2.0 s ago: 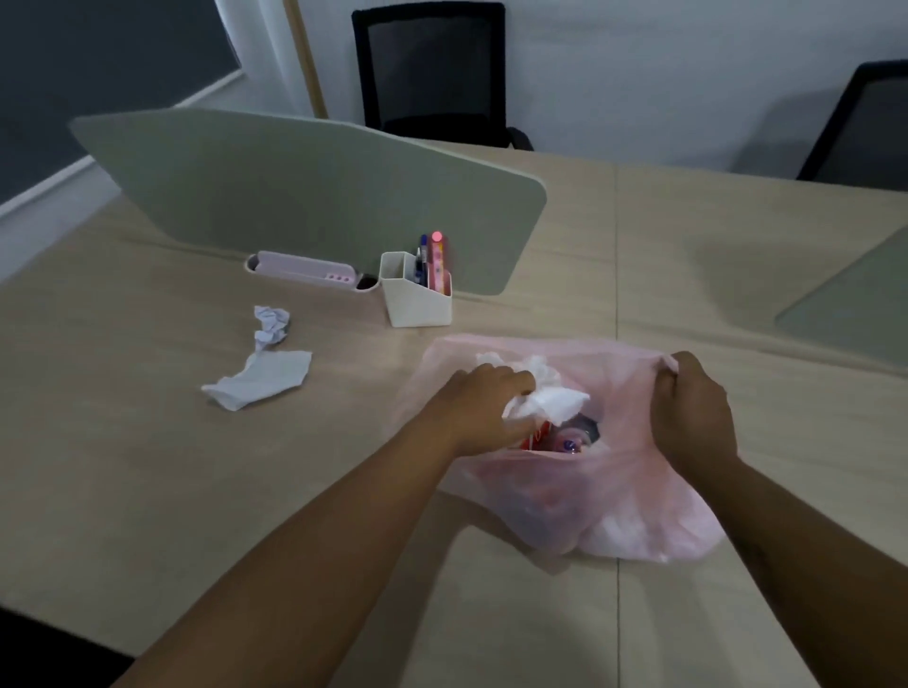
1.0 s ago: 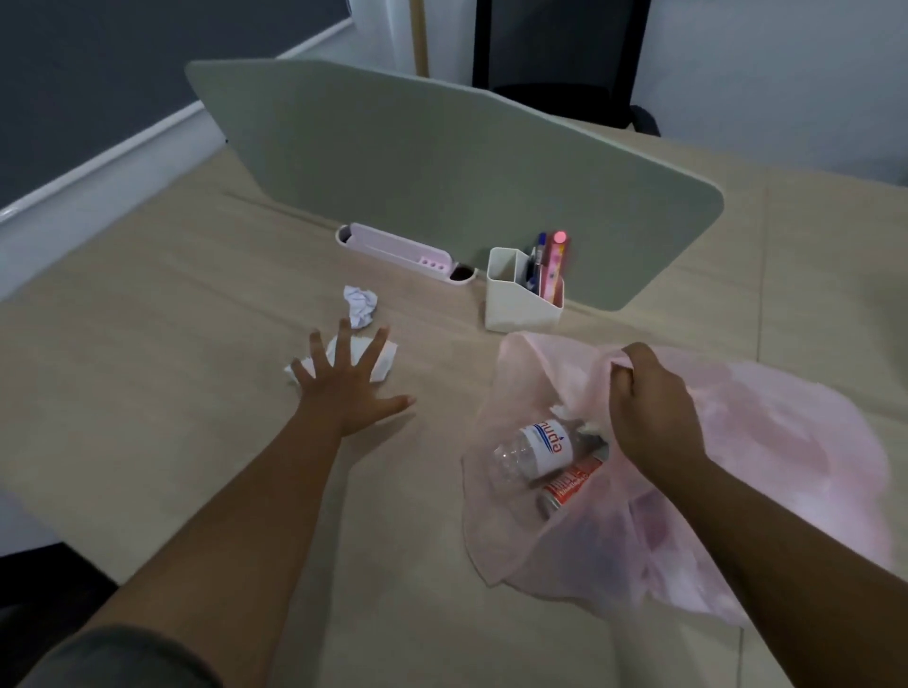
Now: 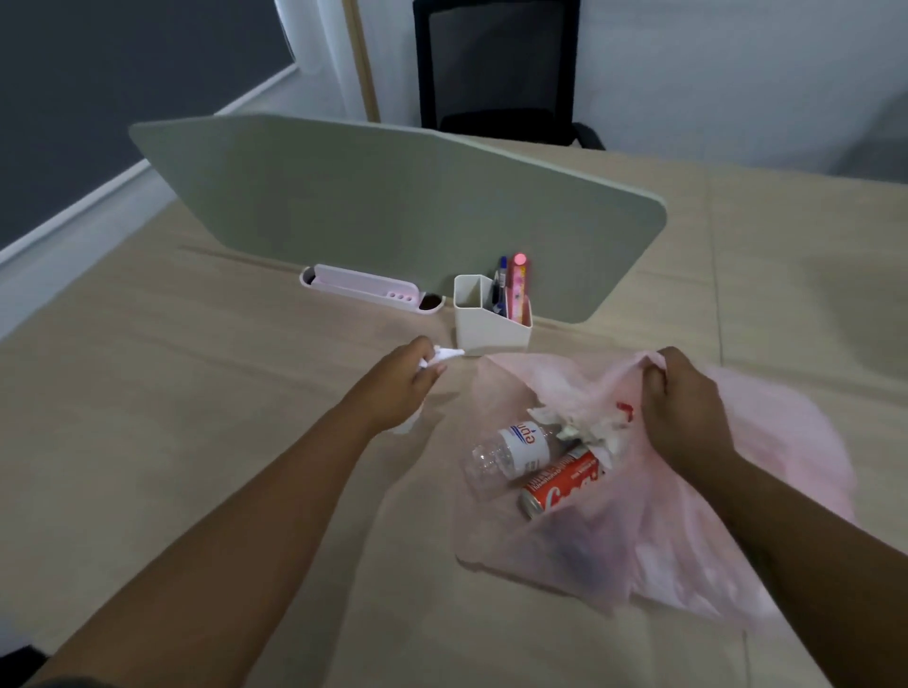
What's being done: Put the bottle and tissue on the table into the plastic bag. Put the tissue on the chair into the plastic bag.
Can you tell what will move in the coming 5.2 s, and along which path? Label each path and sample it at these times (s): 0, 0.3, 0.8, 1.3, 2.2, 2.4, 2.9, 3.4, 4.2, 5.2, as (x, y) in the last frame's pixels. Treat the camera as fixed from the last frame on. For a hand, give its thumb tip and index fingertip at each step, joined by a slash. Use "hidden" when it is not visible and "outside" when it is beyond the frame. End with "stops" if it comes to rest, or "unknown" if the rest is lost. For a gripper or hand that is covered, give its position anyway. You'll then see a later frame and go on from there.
pink plastic bag: (638, 489) (630, 470) (644, 474) (619, 384) (501, 404) (482, 398) stops
white tissue with crumpled paper: (430, 372) (604, 506) outside outside hidden hidden hidden hidden hidden hidden
left hand: (441, 364)/(429, 369) (608, 424)/(588, 423) (617, 432)/(575, 381) (522, 274)/(524, 285) outside outside outside outside outside outside
right hand: (656, 359)/(647, 376) (772, 380)/(757, 397) outside/(898, 463) outside outside/(505, 634) outside/(456, 653) outside/(374, 685) outside/(351, 671) outside/(301, 657) outside/(320, 644)

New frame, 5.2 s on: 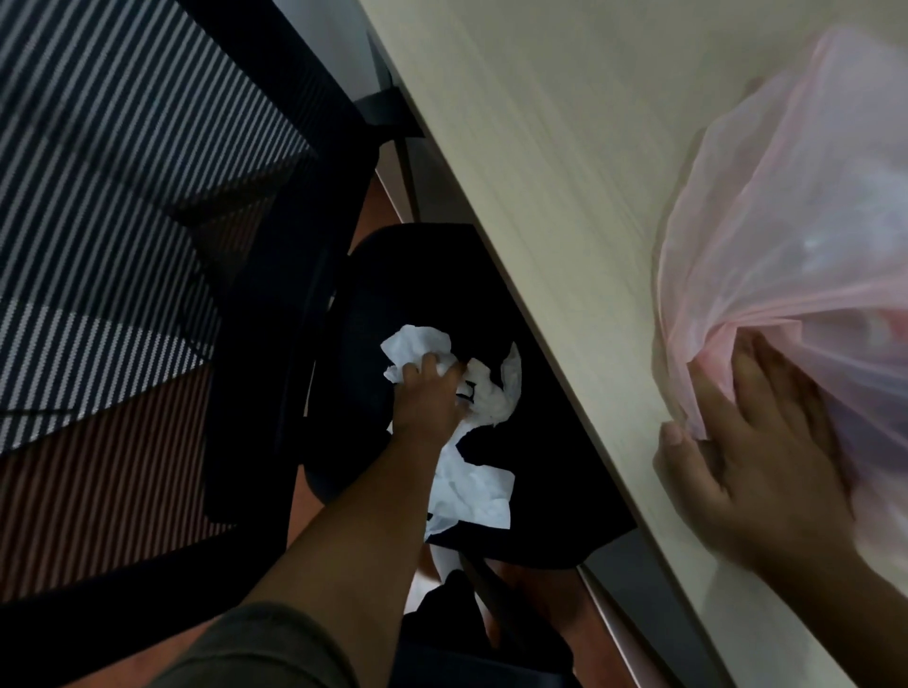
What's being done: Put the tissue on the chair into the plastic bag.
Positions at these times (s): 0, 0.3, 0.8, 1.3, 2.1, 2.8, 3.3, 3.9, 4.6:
pink plastic bag: (809, 255) (809, 255) (809, 255) (809, 255) (848, 318) (850, 334) (839, 285) stops
large bunch of white tissues: (433, 366) (432, 371) (408, 386) (431, 374) (770, 225) outside (864, 197) stops
left hand: (466, 403)/(459, 363) (498, 423)/(486, 347) (444, 438)/(439, 397) (420, 363)/(422, 360) outside outside (518, 390)/(482, 318) (474, 480)/(474, 399) (414, 556)/(453, 476)
right hand: (679, 430)/(691, 353) (679, 429)/(693, 351) (679, 426)/(691, 348) (700, 425)/(689, 358) outside outside (771, 448)/(760, 352) (648, 346)/(647, 275) (655, 340)/(657, 270)

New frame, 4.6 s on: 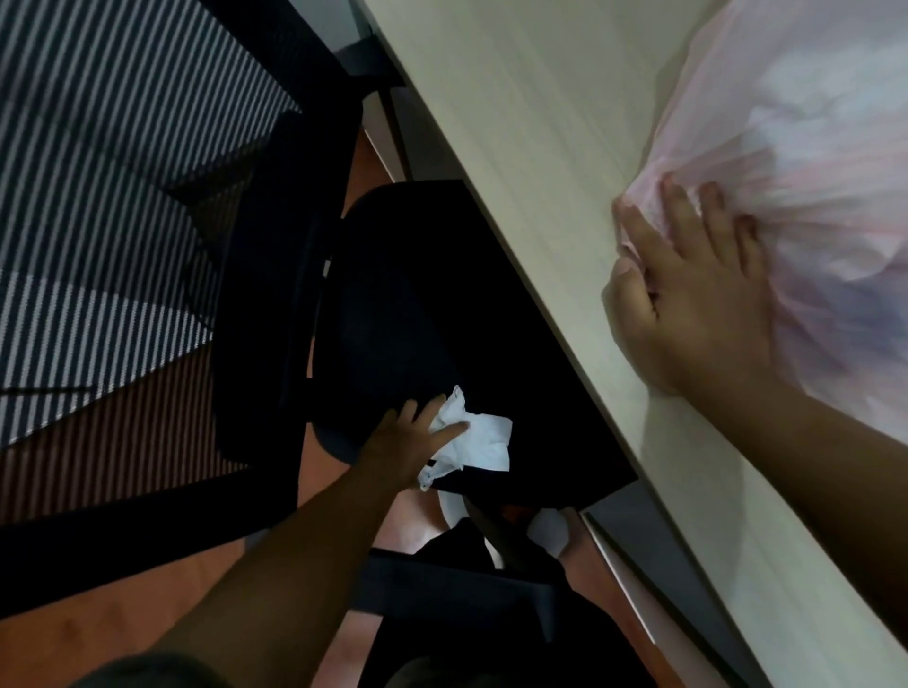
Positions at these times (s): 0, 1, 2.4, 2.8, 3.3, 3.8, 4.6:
pink plastic bag: (802, 192) (802, 192) (811, 276) (869, 235) (827, 211) (862, 227) (849, 223)
black mesh office chair: (263, 326) (263, 326) (263, 326) (263, 326) (281, 316) (323, 318) (398, 254)
small bunch of white tissues: (468, 440) (401, 298) outside stops
left hand: (419, 499)/(454, 426) (381, 311)/(370, 311) (731, 20)/(732, 34) (94, 36)/outside outside outside (250, 545)/outside
right hand: (632, 267)/(634, 198) (743, 289)/(716, 237) outside outside outside outside outside

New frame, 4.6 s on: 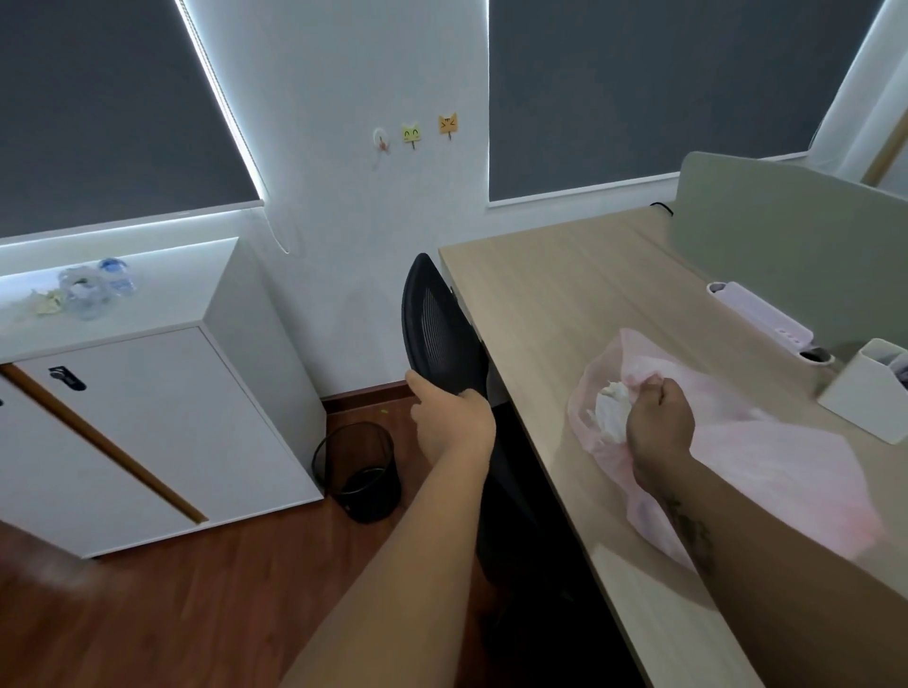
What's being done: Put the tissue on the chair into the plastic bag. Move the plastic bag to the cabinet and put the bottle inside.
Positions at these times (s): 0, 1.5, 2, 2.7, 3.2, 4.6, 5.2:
pink plastic bag: (724, 461) (686, 424) (655, 301) (492, 140) (144, 181) outside outside
black mesh office chair: (475, 404) (444, 315) (444, 315) (444, 315) (444, 315) hidden hidden
white and yellowish tissue wad: (40, 302) (40, 302) (40, 302) (40, 302) (40, 302) (40, 302) (65, 315)
left hand: (455, 394)/(402, 371) (651, 296)/(646, 304) (596, 187)/(593, 199) (363, 16)/(387, 26) outside outside outside
right hand: (661, 375)/(634, 388) (830, 454)/(820, 479) (860, 248)/(850, 270) outside/(625, 25) (238, 41)/(241, 61) outside (15, 325)/(42, 316)

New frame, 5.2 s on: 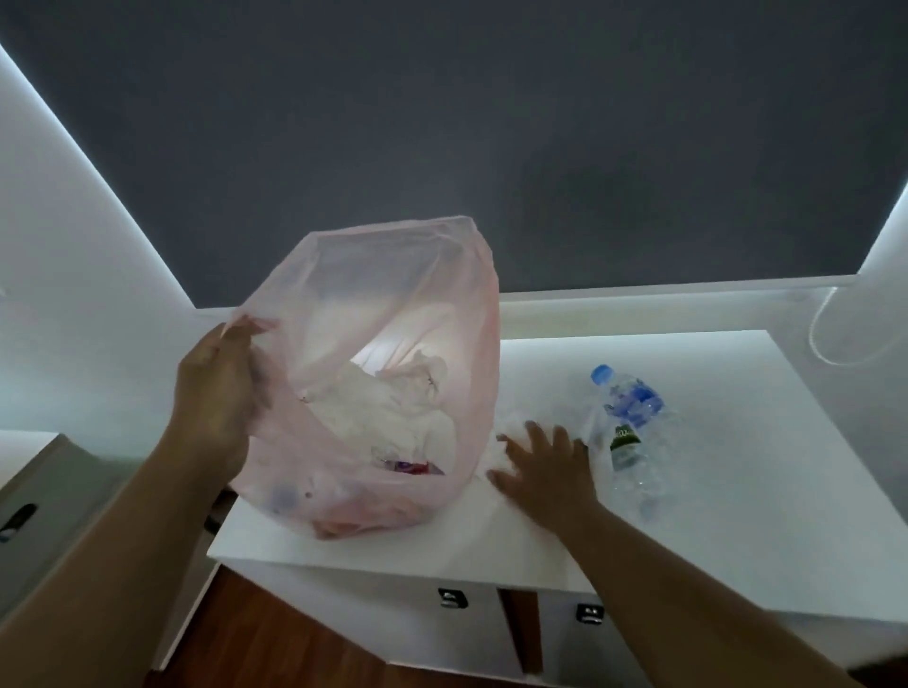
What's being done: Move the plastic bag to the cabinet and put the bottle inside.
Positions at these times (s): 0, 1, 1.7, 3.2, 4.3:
pink plastic bag: (372, 390) (357, 410) (407, 417) (402, 420) (376, 427)
white and yellowish tissue wad: (522, 443) (412, 394) (412, 394) hidden hidden
clear bottle with dark green label: (631, 461) (631, 461) (614, 450) (470, 382) (470, 382)
left hand: (260, 321)/(283, 327) (261, 296)/(279, 296) (363, 302)/(378, 314) (304, 315)/(314, 335) (301, 362)/(294, 349)
right hand: (497, 479)/(509, 452) (356, 435)/(321, 368) (590, 486)/(587, 407) (640, 444)/(648, 381) (503, 354)/(516, 361)

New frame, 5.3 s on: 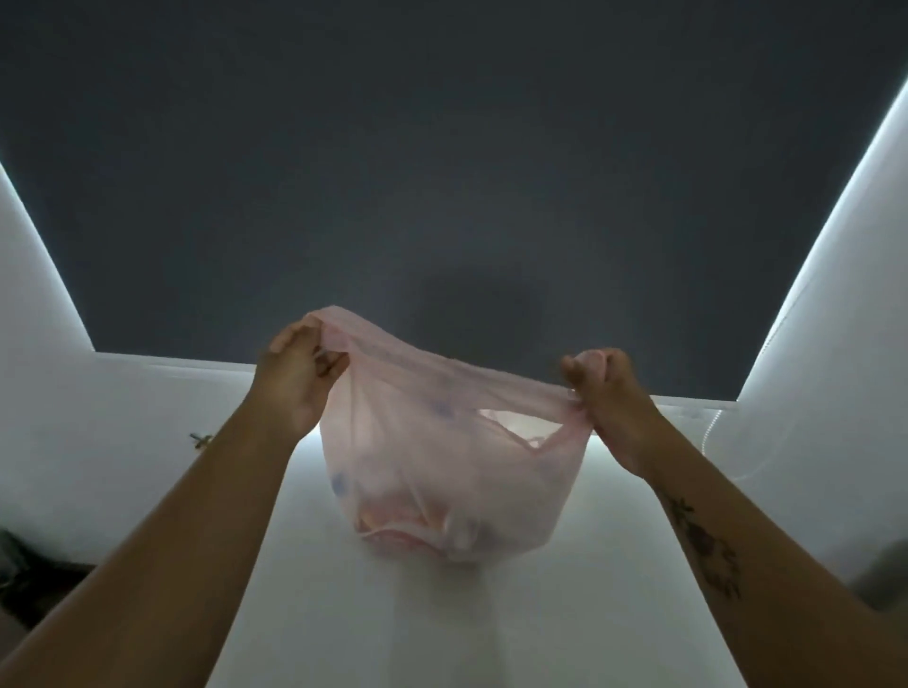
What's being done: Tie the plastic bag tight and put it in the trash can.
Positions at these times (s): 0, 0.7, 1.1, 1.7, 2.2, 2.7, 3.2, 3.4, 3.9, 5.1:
pink plastic bag: (451, 454) (443, 434) (412, 421) (418, 441) (423, 425) (411, 443) (415, 434) (423, 427) (424, 444) (430, 449)
left hand: (324, 325)/(336, 318) (293, 347)/(291, 352) (292, 319)/(312, 316) (322, 347)/(339, 334) (326, 335)/(348, 318) (321, 327)/(323, 347) (298, 320)/(336, 334) (325, 314)/(364, 327) (340, 334)/(369, 365) (401, 336)/(413, 363)
right hand: (547, 352)/(574, 382) (565, 355)/(562, 355) (578, 330)/(559, 332) (572, 346)/(546, 352) (532, 349)/(530, 332) (534, 344)/(520, 336) (550, 339)/(528, 337) (553, 332)/(543, 321) (522, 351)/(507, 354) (518, 345)/(505, 383)

